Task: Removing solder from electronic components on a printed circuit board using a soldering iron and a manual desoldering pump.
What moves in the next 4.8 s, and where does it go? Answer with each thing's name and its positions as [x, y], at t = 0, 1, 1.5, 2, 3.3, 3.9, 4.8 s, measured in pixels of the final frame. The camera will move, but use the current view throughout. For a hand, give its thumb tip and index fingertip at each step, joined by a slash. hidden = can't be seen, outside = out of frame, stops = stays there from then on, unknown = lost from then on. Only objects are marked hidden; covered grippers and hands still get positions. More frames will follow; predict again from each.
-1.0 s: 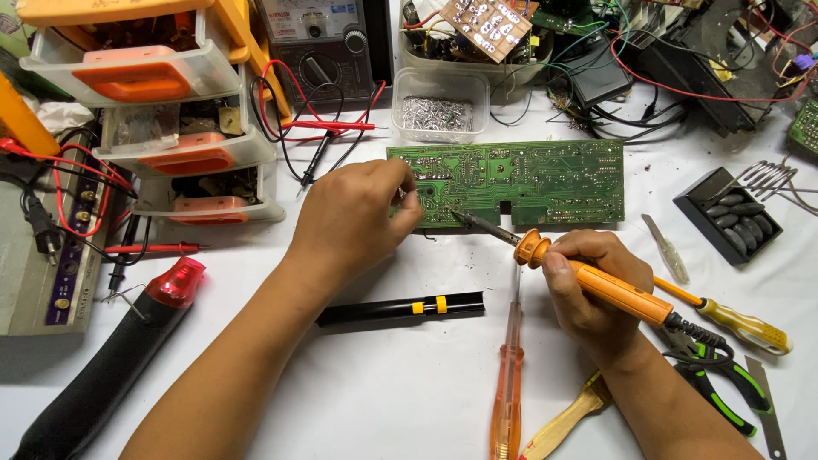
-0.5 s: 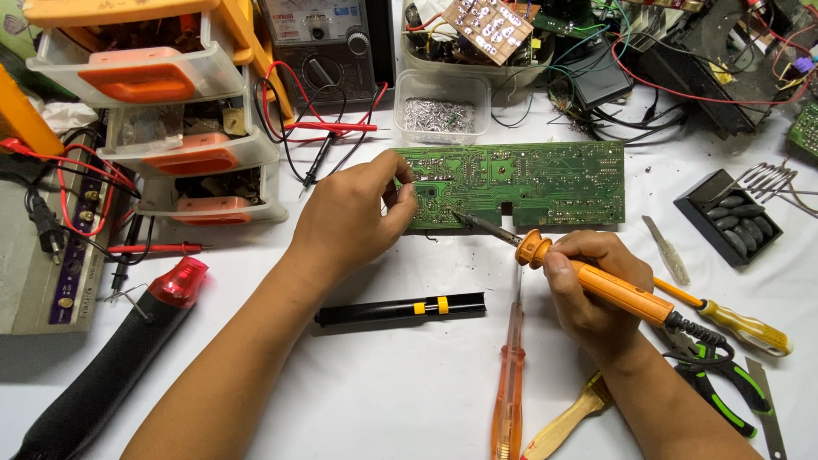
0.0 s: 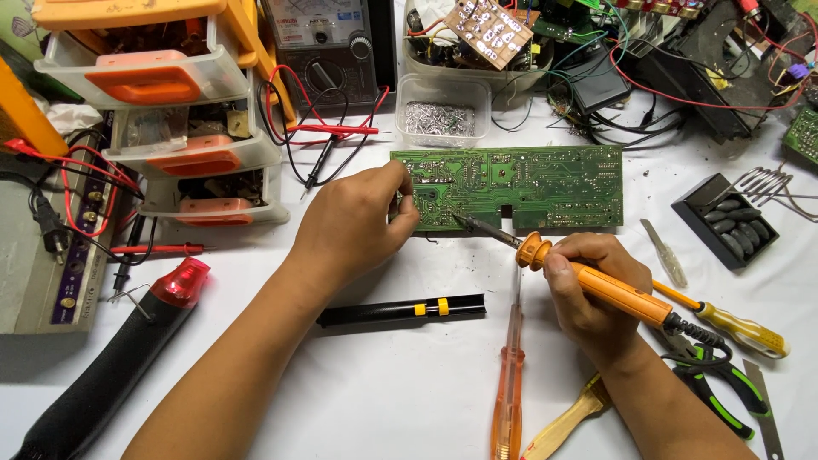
orange soldering iron: [578, 272] [585, 268] [587, 268] [581, 270] [566, 286] stops
left hand: [404, 198]/[404, 197] [411, 208]/[409, 207] [429, 211]/[421, 211] [429, 211]/[421, 213] [431, 208]/[425, 212] [416, 192]/[416, 191] [412, 191]/[413, 188]
right hand: [561, 255]/[562, 254] [570, 252]/[567, 251] [570, 251]/[569, 252] [566, 251]/[564, 251] [541, 266]/[548, 266] stops

